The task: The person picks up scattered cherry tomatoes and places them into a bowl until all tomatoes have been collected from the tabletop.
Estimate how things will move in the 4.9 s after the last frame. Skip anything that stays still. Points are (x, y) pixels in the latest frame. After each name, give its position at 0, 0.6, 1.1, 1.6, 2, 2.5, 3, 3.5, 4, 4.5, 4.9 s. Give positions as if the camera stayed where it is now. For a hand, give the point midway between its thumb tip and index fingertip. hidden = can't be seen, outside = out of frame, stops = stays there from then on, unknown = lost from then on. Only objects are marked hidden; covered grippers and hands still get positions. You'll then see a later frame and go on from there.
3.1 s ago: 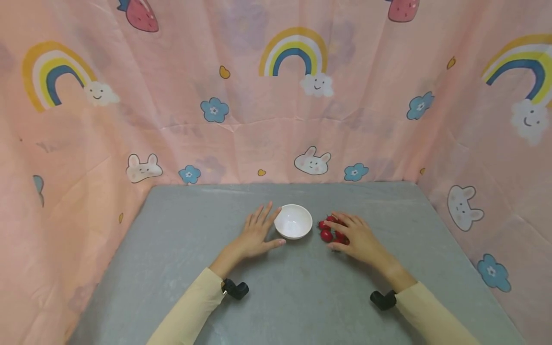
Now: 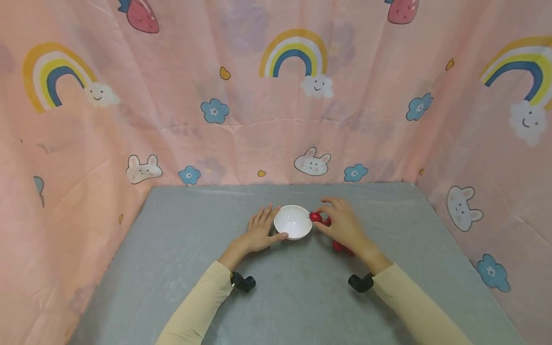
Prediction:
red cherry tomato: (315, 218) (299, 217) (294, 217) (293, 218) stops
right hand: (322, 218) (305, 217) (301, 217) (300, 217) (300, 218) (304, 212) (313, 210) (329, 217) (331, 225) stops

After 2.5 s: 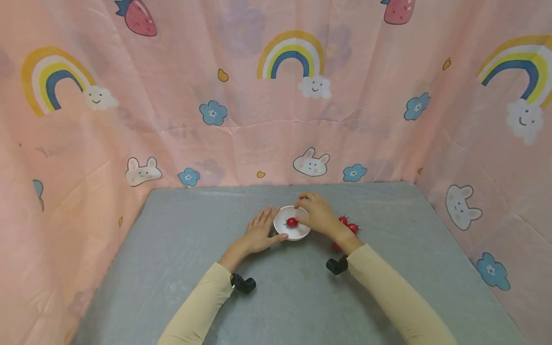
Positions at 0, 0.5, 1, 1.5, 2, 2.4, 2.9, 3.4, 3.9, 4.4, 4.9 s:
red cherry tomato: (323, 227) (323, 227) (323, 227) (323, 227) (324, 227) (323, 226) (324, 222) (322, 214) (317, 213) (307, 217) (298, 219)
right hand: (303, 213) (312, 210) (328, 218) (331, 225) (331, 226) (330, 225) (331, 221) (330, 214) (324, 213) (314, 217) (306, 219)

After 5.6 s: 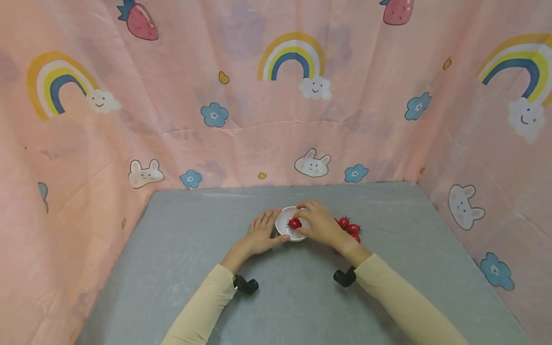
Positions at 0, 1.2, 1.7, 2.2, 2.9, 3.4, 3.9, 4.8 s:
red cherry tomato: (333, 224) (333, 224) (333, 224) (333, 224) (333, 224) (333, 222) (332, 221) (328, 213)
right hand: (302, 224) (299, 221) (311, 213) (330, 212) (338, 218) (339, 221) (338, 221) (334, 213)

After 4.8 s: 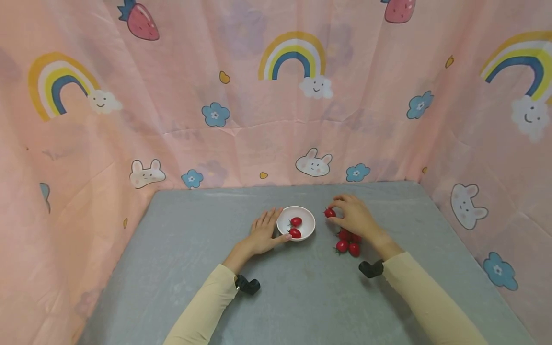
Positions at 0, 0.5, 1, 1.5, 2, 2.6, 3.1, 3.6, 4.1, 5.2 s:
red cherry tomato: (329, 213) (322, 211) (312, 214) (307, 218) (306, 221) (302, 229) stops
right hand: (336, 213) (328, 212) (318, 214) (312, 218) (312, 220) (311, 222) (315, 215) (326, 212) (338, 219) (352, 221)

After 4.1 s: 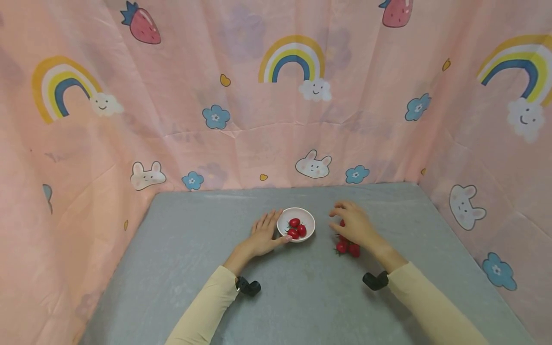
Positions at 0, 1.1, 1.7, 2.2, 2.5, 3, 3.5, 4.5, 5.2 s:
red cherry tomato: (346, 223) (346, 223) (343, 224) (342, 224) (342, 223) (335, 215) (325, 212) (305, 215) (300, 221)
right hand: (338, 220) (352, 222) (350, 222) (348, 223) (348, 222) (342, 215) (330, 212) (311, 216) (305, 220)

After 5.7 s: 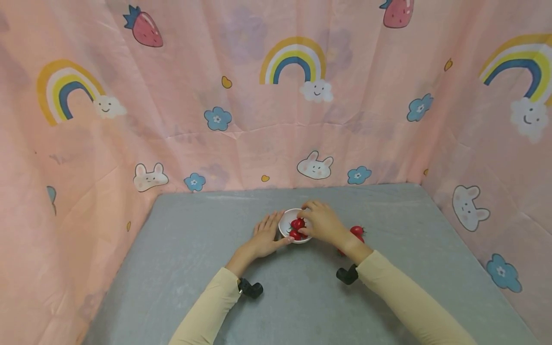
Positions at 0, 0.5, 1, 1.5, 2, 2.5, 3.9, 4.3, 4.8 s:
red cherry tomato: (344, 249) (344, 249) (344, 249) (344, 249) (344, 249) (344, 249) (339, 243) (332, 230) (316, 222)
right hand: (305, 223) (308, 218) (317, 218) (336, 234) (344, 243) (348, 247) (344, 242) (338, 231) (321, 223)

